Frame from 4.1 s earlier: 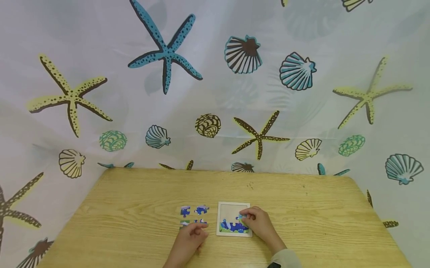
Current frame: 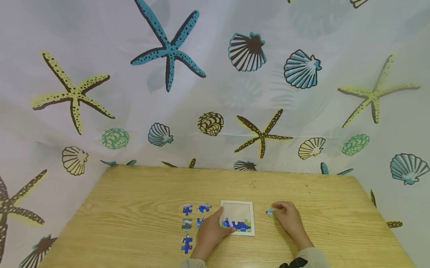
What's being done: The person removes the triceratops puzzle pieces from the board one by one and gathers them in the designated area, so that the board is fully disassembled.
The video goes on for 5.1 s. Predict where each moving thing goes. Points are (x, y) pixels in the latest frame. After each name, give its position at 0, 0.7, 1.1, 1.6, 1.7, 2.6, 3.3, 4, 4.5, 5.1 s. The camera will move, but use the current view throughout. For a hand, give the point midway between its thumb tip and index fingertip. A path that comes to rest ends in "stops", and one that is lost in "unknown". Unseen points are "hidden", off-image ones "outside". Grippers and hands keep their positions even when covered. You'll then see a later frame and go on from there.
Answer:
blue and green corner puzzle piece: (226, 224) (226, 224) (226, 224) (226, 224) (226, 224) (226, 224) (227, 223) (236, 217) (280, 213) (287, 214)
right hand: (256, 200) (246, 201) (225, 205) (218, 211) (216, 212) (215, 213) (216, 211) (227, 203) (265, 200) (271, 202)

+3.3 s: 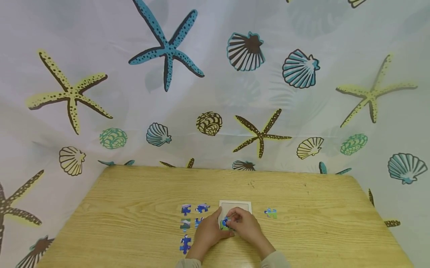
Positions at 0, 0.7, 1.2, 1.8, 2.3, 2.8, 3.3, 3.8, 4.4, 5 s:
blue and green corner puzzle piece: (226, 223) (235, 217) (279, 213) (286, 214) stops
right hand: (215, 211) (226, 203) (263, 200) (270, 202) (270, 202) (266, 197) (238, 202) (225, 210) (223, 216) (224, 216)

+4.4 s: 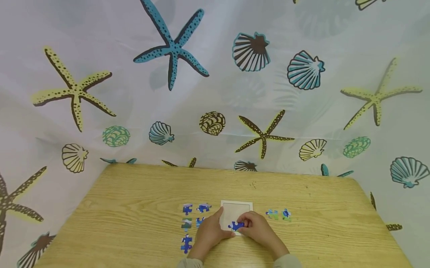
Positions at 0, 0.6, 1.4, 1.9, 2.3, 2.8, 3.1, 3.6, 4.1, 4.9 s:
dark blue edge puzzle piece: (236, 226) (238, 225) (250, 223) (273, 226) stops
right hand: (225, 216) (225, 216) (238, 210) (258, 213) (259, 213) (260, 212) (260, 212) (242, 213) (231, 213) (231, 214)

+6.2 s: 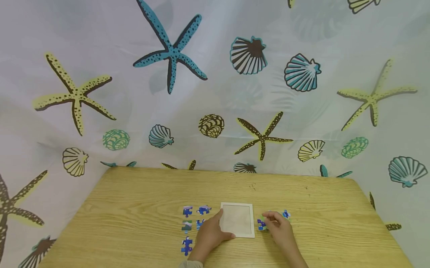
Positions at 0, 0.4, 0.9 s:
blue, purple and green corner puzzle piece: (263, 225) (284, 228) (289, 230)
right hand: (248, 209) (267, 211) (272, 214)

